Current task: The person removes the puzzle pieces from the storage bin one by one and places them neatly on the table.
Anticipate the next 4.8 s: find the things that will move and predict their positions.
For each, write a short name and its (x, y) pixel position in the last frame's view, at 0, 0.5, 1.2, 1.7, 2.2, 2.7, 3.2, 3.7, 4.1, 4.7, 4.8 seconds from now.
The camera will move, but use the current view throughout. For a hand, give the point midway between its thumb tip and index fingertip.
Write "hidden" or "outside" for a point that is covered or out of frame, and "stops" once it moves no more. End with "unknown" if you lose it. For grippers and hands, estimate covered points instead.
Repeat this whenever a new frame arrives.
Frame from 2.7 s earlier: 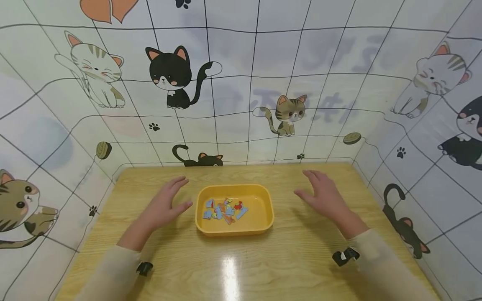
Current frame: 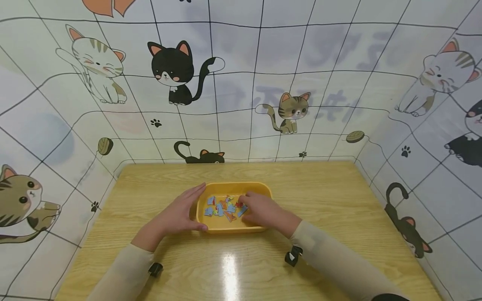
narrow light blue puzzle piece: (242, 211) (245, 210) (244, 211) (243, 208) (250, 199) (269, 180) (282, 179) (283, 180) (281, 184) stops
right hand: (244, 214) (246, 215) (246, 216) (243, 210) (248, 200) (268, 180) (282, 177) (283, 179) (281, 182) stops

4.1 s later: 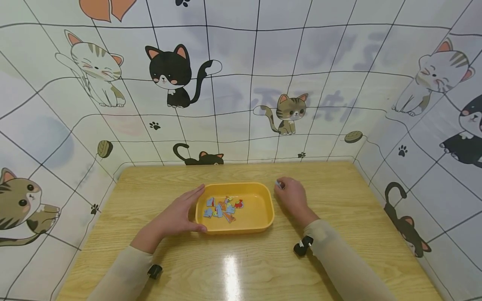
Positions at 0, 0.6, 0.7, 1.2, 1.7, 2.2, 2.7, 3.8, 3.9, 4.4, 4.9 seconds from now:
right hand: (280, 183) (280, 185) (280, 185) (281, 184) (279, 184) (263, 188) (247, 198) (241, 207) stops

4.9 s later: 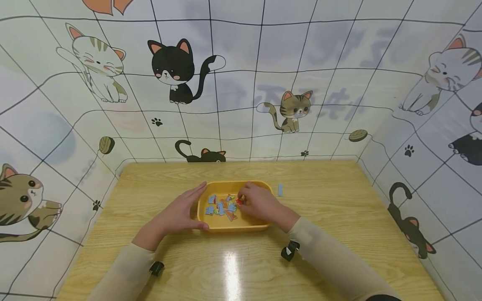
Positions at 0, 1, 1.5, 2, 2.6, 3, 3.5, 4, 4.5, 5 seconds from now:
red and yellow puzzle piece: (241, 201) (263, 185) (278, 183) (291, 182) (291, 187) (289, 189) (288, 189) (288, 189) (287, 190) hidden
right hand: (242, 204) (263, 186) (278, 185) (291, 183) (292, 189) (290, 191) (289, 191) (289, 191) (289, 191) (284, 185)

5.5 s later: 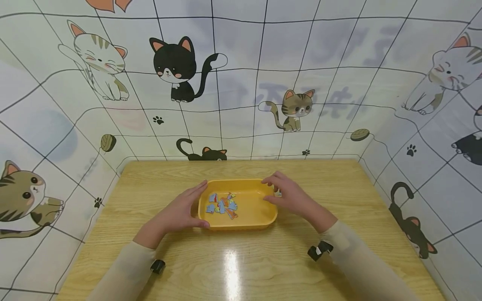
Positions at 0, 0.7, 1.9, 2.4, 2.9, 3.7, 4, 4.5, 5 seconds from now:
salmon orange puzzle piece: (232, 214) (232, 214) (232, 214) (232, 214) (232, 214) (230, 209) (235, 202) (247, 193) (259, 190)
right hand: (266, 192) (243, 207) (232, 216) (232, 215) (233, 216) (234, 212) (237, 205) (248, 196) (260, 193)

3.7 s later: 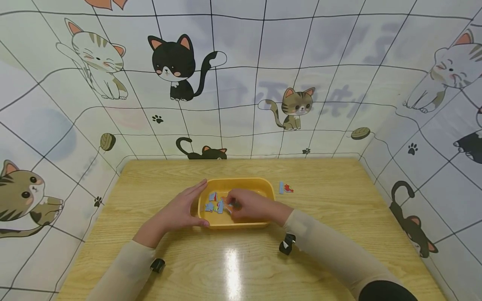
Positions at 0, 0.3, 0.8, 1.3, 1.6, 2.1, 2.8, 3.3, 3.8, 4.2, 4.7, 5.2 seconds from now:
salmon orange puzzle piece: (230, 208) (235, 201) (246, 193) (259, 189) (269, 187) (285, 184) (299, 186) stops
right hand: (233, 211) (237, 204) (248, 195) (259, 192) (270, 189) (286, 186) (300, 186) stops

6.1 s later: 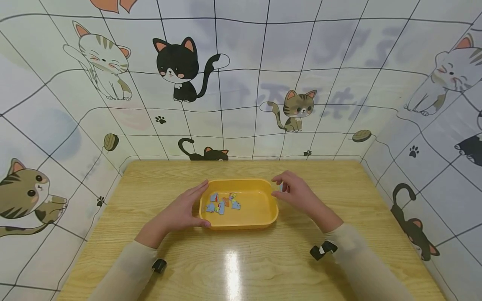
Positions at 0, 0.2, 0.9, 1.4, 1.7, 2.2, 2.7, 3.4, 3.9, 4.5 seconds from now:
blue and yellow patterned puzzle piece: (235, 201) (235, 201) (235, 201) (235, 201) (235, 201) (235, 202) (235, 202) (238, 206) (244, 201) (258, 194)
right hand: (275, 188) (267, 192) (243, 200) (237, 202) (236, 202) (235, 203) (237, 203) (240, 207) (246, 200) (261, 193)

